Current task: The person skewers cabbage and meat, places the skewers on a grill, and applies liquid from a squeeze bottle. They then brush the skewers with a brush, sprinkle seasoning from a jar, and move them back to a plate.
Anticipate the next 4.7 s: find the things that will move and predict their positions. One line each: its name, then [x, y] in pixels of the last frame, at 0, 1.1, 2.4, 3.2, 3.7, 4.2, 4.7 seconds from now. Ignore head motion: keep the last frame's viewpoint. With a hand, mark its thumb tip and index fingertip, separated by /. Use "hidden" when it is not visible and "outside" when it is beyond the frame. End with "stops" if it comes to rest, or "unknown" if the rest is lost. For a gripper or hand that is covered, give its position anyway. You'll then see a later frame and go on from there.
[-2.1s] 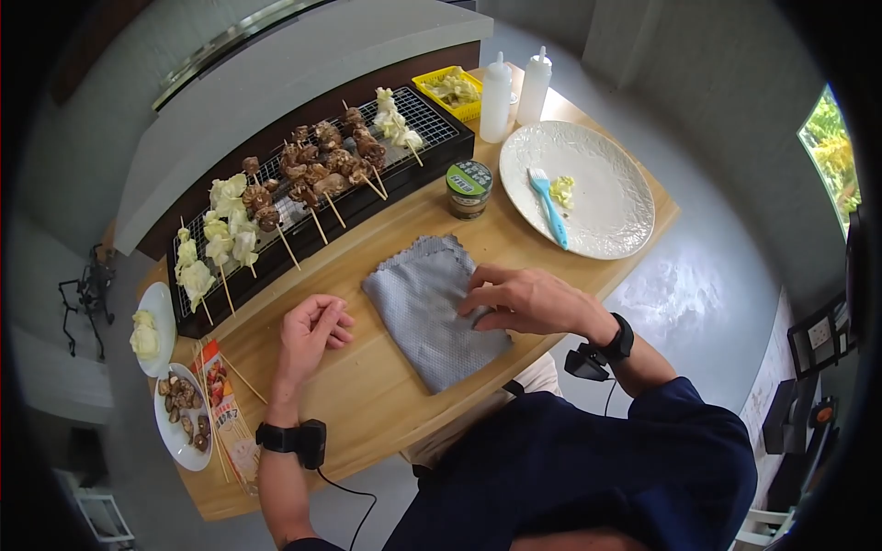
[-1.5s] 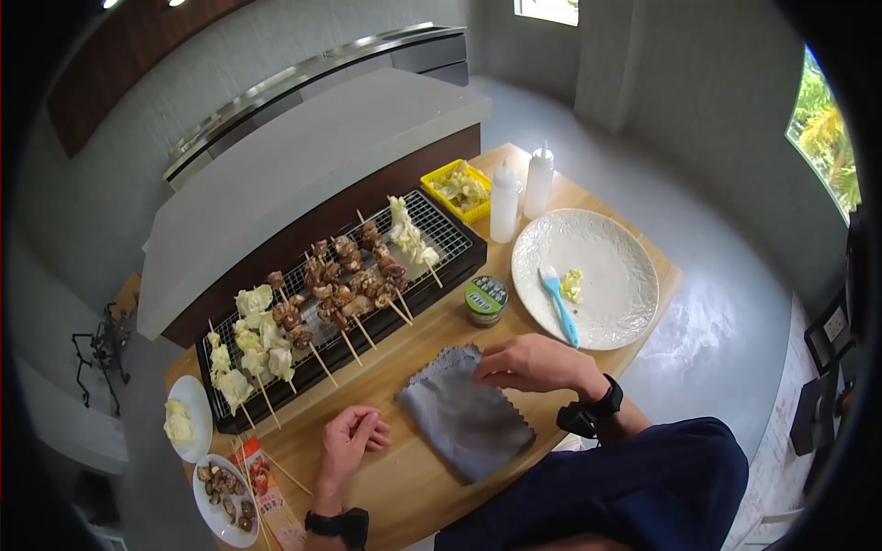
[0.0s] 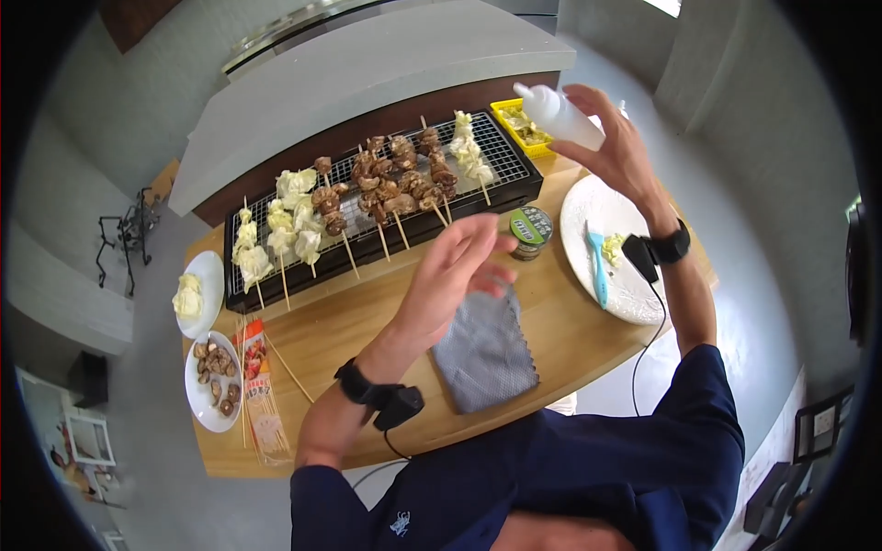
translucent squeeze bottle: [562, 117] [560, 119] [452, 103] [421, 116] [412, 78] [402, 90] [391, 106]
left hand: [488, 231]/[500, 225] [492, 173]/[512, 175] [435, 203]/[455, 201] [431, 203]/[451, 195] [437, 196]/[455, 192] [443, 192]/[455, 192] [419, 222]/[442, 233]
right hand: [559, 146]/[569, 92] [557, 125]/[548, 98] [440, 111]/[451, 99] [407, 127]/[418, 107] [395, 95]/[411, 71] [388, 100]/[403, 84] [379, 119]/[388, 100]

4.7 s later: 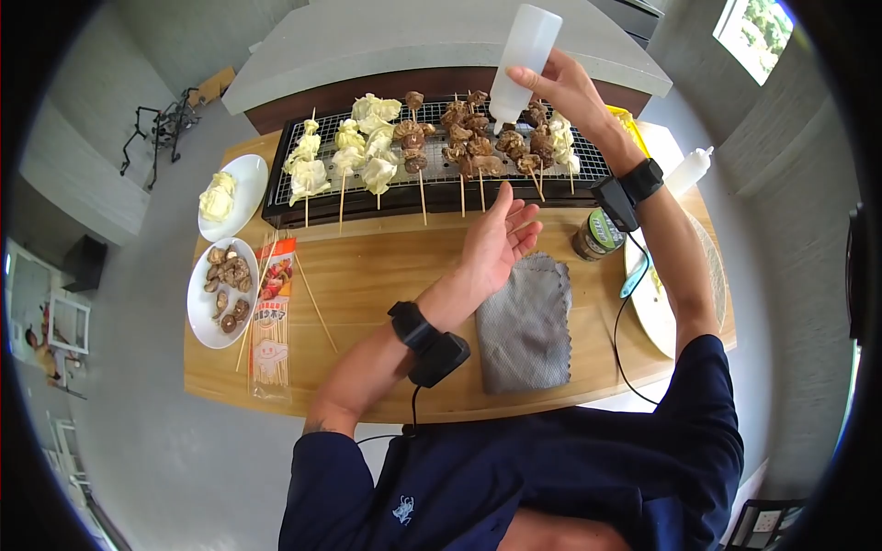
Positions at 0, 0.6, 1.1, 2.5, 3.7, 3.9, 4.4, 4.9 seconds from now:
translucent squeeze bottle: [522, 66] [513, 50] [514, 49] [480, 46] [456, 42] [447, 50] [441, 53] [388, 79]
left hand: [510, 187]/[526, 206] [489, 184]/[510, 183] [504, 185]/[518, 183] [452, 178]/[470, 174] [426, 189]/[465, 205] [403, 194]/[443, 200] [397, 205]/[418, 208] [362, 201]/[387, 201]
right hand: [509, 73]/[513, 60] [491, 62]/[506, 45] [498, 58]/[508, 41] [460, 58]/[477, 44] [427, 66]/[455, 40] [421, 71]/[444, 47] [416, 75]/[435, 51] [370, 97]/[387, 75]

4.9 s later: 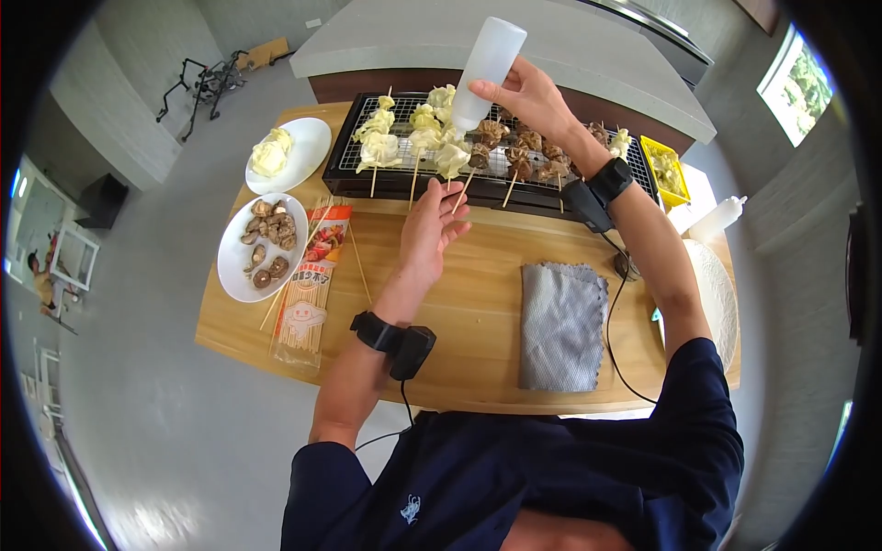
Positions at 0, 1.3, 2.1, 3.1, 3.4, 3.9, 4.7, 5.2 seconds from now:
translucent squeeze bottle: [487, 74] [456, 59] [411, 74] [396, 53] [407, 52] [442, 39] [407, 53] [429, 55]
left hand: [438, 181]/[458, 188] [412, 174]/[428, 197] [413, 178]/[436, 192] [366, 183]/[389, 178] [366, 177]/[387, 171] [369, 170]/[373, 181] [384, 177]/[373, 205] [415, 172]/[437, 190]
right hand: [471, 85]/[482, 70] [438, 74]/[455, 54] [393, 86]/[422, 72] [381, 73]/[397, 47] [393, 65]/[404, 45] [431, 48]/[436, 29] [389, 76]/[400, 53] [410, 63]/[426, 50]

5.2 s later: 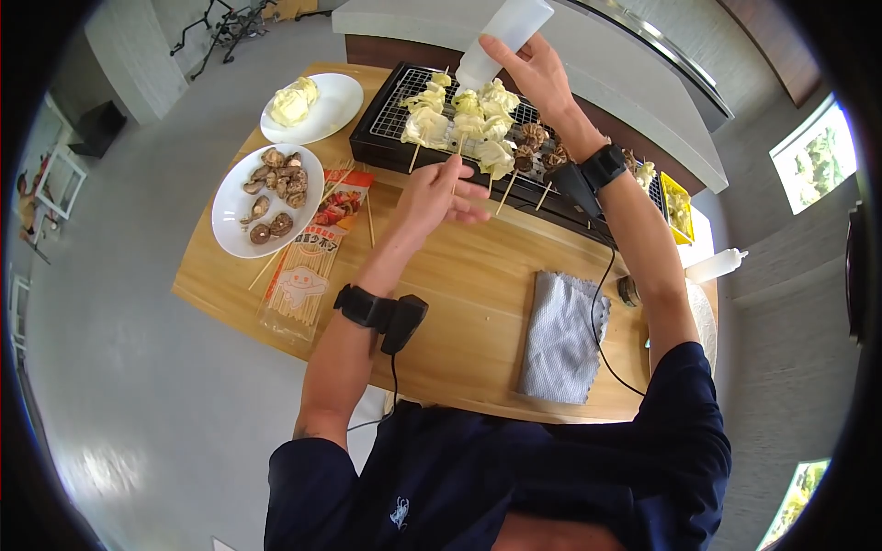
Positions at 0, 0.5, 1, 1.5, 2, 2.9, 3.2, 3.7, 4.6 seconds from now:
translucent squeeze bottle: [502, 43] [535, 35] [521, 46] [521, 62] [550, 50] [556, 68] [580, 72] [601, 74] [564, 69]
cabbage skewer: [467, 118] [454, 89] [462, 116] stops
left hand: [460, 155]/[473, 178] [457, 160]/[467, 163] [462, 166]/[466, 174] [464, 163]/[464, 171] [477, 160]/[451, 145] [495, 179]/[505, 186] [507, 186]/[512, 185] [503, 187]/[503, 185] [493, 172]/[498, 182]
right hand: [485, 45]/[495, 37] [522, 35]/[522, 29] [499, 57]/[513, 41] [508, 66]/[517, 58] [524, 65]/[549, 46] [547, 77]/[555, 74] [571, 83]/[573, 74] [605, 71]/[596, 58] [544, 83]/[562, 61]

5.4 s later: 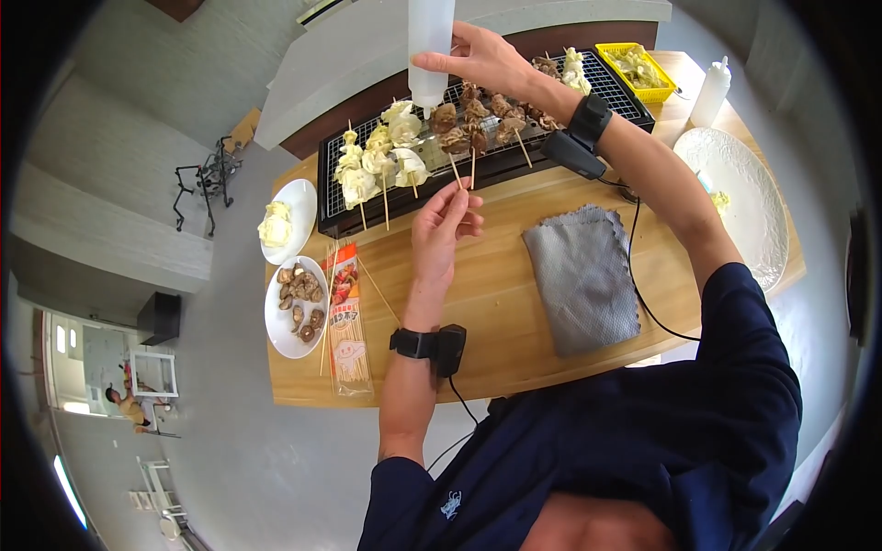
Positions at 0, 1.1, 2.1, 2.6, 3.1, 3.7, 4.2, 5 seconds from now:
translucent squeeze bottle: [430, 47] [433, 42] [487, 33] [494, 22] [498, 26] [513, 17] [497, 29] [498, 32]
brown meat and mushroom skewer: [474, 120] [474, 120] [474, 120] [474, 120] [449, 113] [465, 105] [472, 120] [474, 120]
left hand: [462, 196]/[469, 182] [458, 196]/[460, 185] [464, 197]/[490, 217] [467, 170]/[496, 165] [457, 155]/[473, 144] [459, 157]/[462, 154] [483, 170]/[481, 186] [490, 165]/[501, 184]
right hand: [419, 66]/[429, 45] [428, 58]/[440, 35] [481, 36]/[492, 28] [487, 29]/[495, 15] [486, 39]/[493, 21] [519, 4]/outside [485, 52]/[492, 34] [487, 38]/[503, 25]

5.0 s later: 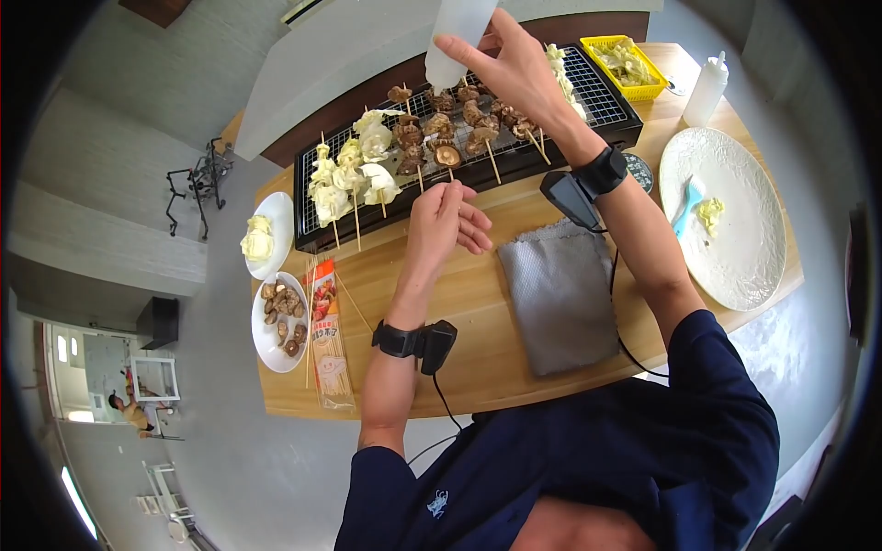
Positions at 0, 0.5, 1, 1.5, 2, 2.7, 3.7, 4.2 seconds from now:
translucent squeeze bottle: [459, 37] [462, 42] [472, 34] [472, 36] [471, 27] [500, 31] [502, 24] [491, 34]
brown meat and mushroom skewer: [511, 117] [511, 117] [511, 117] [511, 117] [511, 117] [511, 117] [494, 95] [504, 114]
left hand: [458, 182]/[472, 199] [467, 179]/[509, 198] [479, 162]/[500, 148] [498, 171]/[508, 162] [495, 174]/[507, 169] [512, 163]/[540, 170] [527, 149]/[537, 150] [528, 156]/[538, 160]
right hand: [445, 47]/[466, 28] [448, 53]/[480, 33] [454, 34]/[483, 20] [455, 29]/[482, 16] [466, 57]/[477, 26] [484, 16]/[508, 4] [487, 8]/outside [483, 40]/[496, 21]

